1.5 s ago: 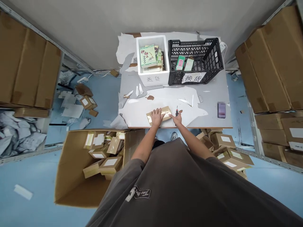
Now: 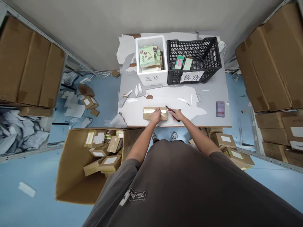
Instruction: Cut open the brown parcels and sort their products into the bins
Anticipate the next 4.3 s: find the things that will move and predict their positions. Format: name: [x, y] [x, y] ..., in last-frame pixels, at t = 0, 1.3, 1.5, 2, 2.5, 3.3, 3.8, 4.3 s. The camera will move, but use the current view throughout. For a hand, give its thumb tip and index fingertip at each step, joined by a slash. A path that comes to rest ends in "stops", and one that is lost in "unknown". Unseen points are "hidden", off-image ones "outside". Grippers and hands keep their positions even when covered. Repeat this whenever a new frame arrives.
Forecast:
red and black utility knife: [173, 114] [176, 119] [175, 121] [175, 116] [171, 115] [172, 113] [182, 115] [183, 114]
left hand: [161, 121]/[162, 113] [161, 122]/[160, 112] [161, 122]/[161, 113] [160, 114]/[158, 107] [160, 113]/[159, 108] [160, 115]/[159, 109] [160, 113]/[157, 108] [159, 114]/[156, 108]
right hand: [169, 111]/[169, 114] [167, 119]/[172, 120] [168, 121]/[171, 122] [174, 115]/[173, 117] [170, 116]/[170, 114] [170, 115]/[171, 114] [182, 109]/[182, 113] [185, 111]/[184, 113]

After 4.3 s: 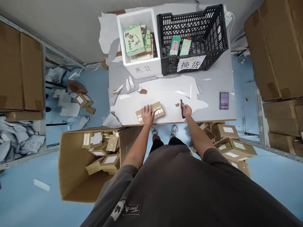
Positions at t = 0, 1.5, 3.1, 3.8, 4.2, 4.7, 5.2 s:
small brown cardboard parcel: [151, 113] [153, 114] [156, 117] [154, 115] [154, 113] [154, 111] [135, 105]
left hand: [155, 111]/[151, 104] [145, 114]/[147, 108] [155, 133]/[154, 124] [156, 122]/[154, 116] [154, 111]/[156, 103] [152, 112]/[152, 101] [138, 122]/[138, 120]
right hand: [184, 105]/[183, 107] [160, 106]/[166, 103] [165, 112]/[168, 108] [161, 116]/[162, 107] [160, 116]/[162, 107] [158, 114]/[161, 106] [138, 104]/[139, 96]

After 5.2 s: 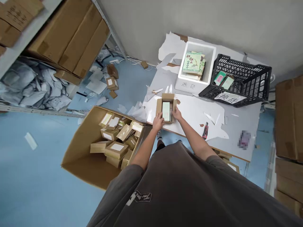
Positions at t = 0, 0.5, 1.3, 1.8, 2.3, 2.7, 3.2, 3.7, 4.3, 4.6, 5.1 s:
green product box: [166, 111] [167, 107] [171, 104] [190, 114] [190, 118] stops
left hand: [164, 124]/[164, 123] [166, 123]/[166, 121] [161, 120]/[162, 117] [182, 115]/[189, 109] [188, 124]/[189, 117] [184, 121]/[186, 113] [188, 119]/[192, 114] [186, 113]/[187, 109] [188, 123]/[191, 115] stops
right hand: [171, 110]/[175, 103] [166, 113]/[170, 108] [171, 107]/[177, 98] [188, 115]/[191, 104] unknown

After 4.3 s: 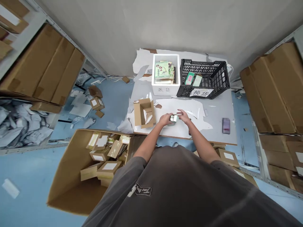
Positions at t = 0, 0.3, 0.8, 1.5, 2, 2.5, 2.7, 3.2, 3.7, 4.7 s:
green product box: [173, 118] [173, 120] [174, 119] [173, 119] [174, 120] [179, 129] stops
light green tumbler: hidden hidden hidden [173, 117] [177, 110] [180, 105] [180, 100] [187, 99] [190, 99] [186, 98]
left hand: [172, 123]/[174, 115] [173, 124]/[172, 116] [173, 124]/[172, 116] [174, 125]/[172, 116] [175, 125]/[171, 114] [179, 116]/[174, 97] [182, 115]/[172, 94] [187, 115]/[179, 94] [191, 118]/[183, 95] [189, 116]/[179, 93]
right hand: [176, 117]/[174, 112] [177, 119]/[176, 112] [176, 120]/[176, 117] [174, 121]/[176, 116] [180, 109]/[185, 105] [184, 96]/[186, 94] [185, 111]/[181, 96] [186, 112]/[187, 92] [186, 112]/[188, 93] [183, 112]/[188, 93]

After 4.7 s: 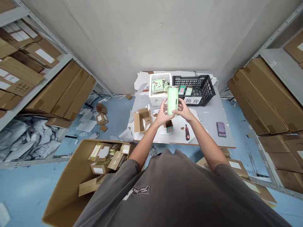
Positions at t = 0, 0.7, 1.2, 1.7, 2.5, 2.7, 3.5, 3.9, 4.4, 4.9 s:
light green tumbler: [173, 101] [173, 102] [172, 106] [167, 117] [167, 120] [170, 123] hidden hidden hidden hidden
left hand: [176, 115]/[167, 98] [176, 116]/[168, 99] [169, 108]/[164, 96] [166, 115]/[167, 108] [167, 120]/[167, 113] [170, 124]/[169, 116] [167, 124]/[167, 122] [169, 125]/[168, 120] [168, 127]/[166, 121] [167, 131]/[166, 121]
right hand: [171, 112]/[175, 98] [171, 112]/[174, 100] [172, 116]/[174, 103] [171, 126]/[170, 115] [173, 124]/[172, 121] [174, 125]/[174, 122] [176, 126]/[175, 122] [170, 130]/[170, 125] [171, 119]/[168, 120] [170, 130]/[171, 121]

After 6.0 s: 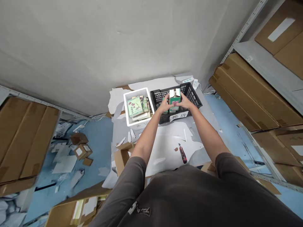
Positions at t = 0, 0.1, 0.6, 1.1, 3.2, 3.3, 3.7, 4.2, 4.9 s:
small brown cardboard parcel: [124, 158] [124, 158] [124, 158] [129, 161] [156, 157] stops
green product box: [175, 97] [179, 98] [181, 102] stops
left hand: [176, 105]/[171, 93] [180, 102]/[176, 91] [173, 109]/[170, 99] [136, 149]/[133, 140] unknown
right hand: [174, 105]/[174, 93] [178, 102]/[178, 91] [183, 104]/[186, 94] [155, 138]/[156, 128] [157, 173]/[155, 165] [156, 174]/[155, 167] [172, 156]/[173, 153] unknown

